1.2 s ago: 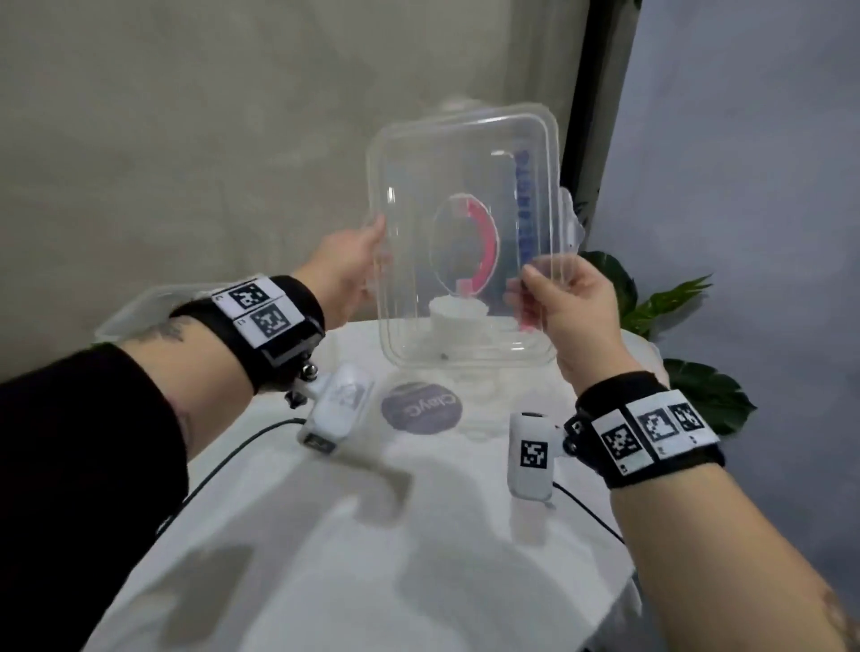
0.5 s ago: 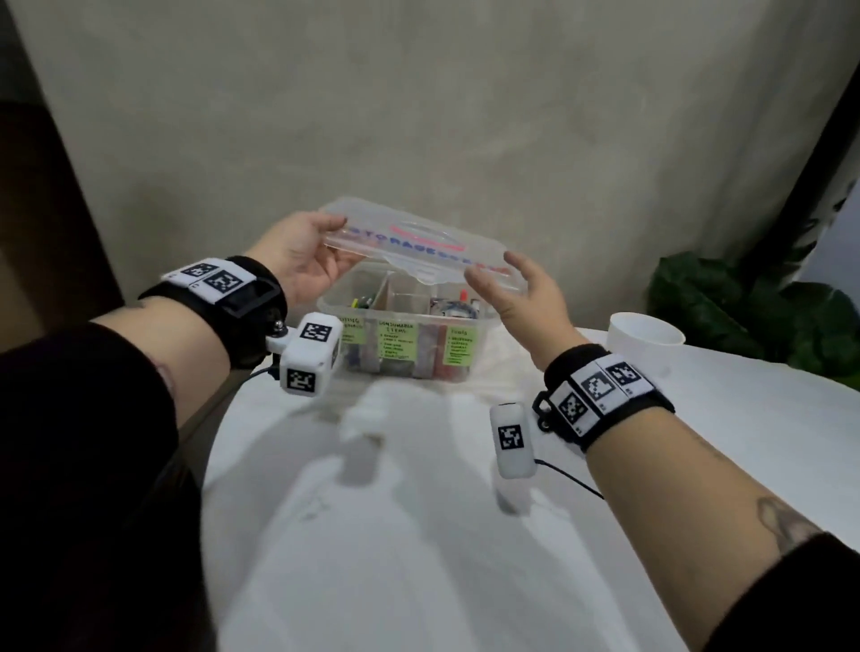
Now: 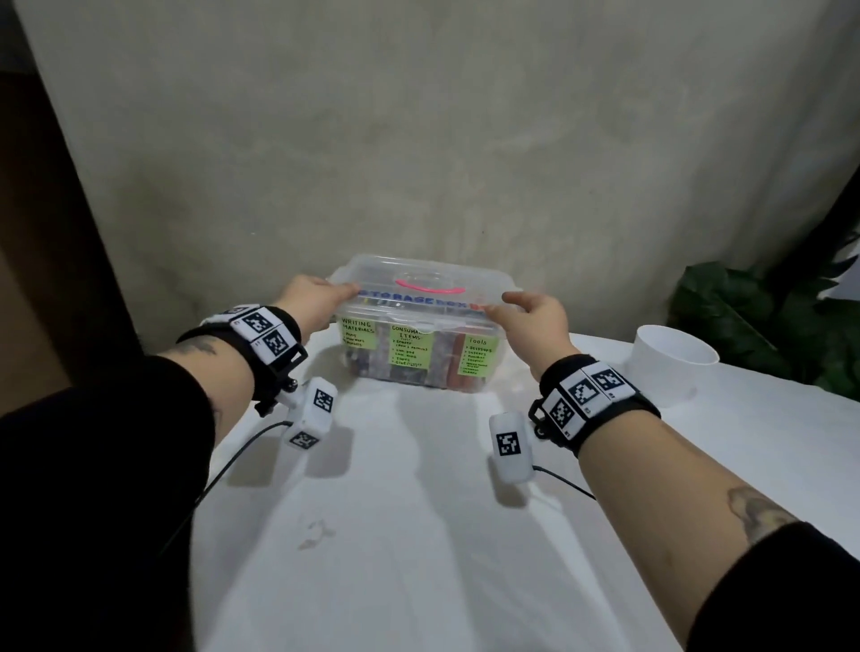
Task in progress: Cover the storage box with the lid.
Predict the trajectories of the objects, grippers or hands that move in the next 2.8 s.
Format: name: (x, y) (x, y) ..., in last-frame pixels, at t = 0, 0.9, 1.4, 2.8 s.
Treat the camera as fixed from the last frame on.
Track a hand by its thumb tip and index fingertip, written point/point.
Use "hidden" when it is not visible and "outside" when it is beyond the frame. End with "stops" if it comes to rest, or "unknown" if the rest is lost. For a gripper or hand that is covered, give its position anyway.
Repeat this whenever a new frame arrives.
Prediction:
clear plastic lid with pink handle: (426, 286) (426, 287) (429, 287) (444, 301)
left hand: (365, 283)/(346, 296) (338, 295)/(344, 278) (338, 300)/(342, 280) (434, 284)/(426, 277)
right hand: (489, 302)/(507, 293) (489, 313)/(498, 300) (490, 315)/(502, 300) (417, 332)/(436, 299)

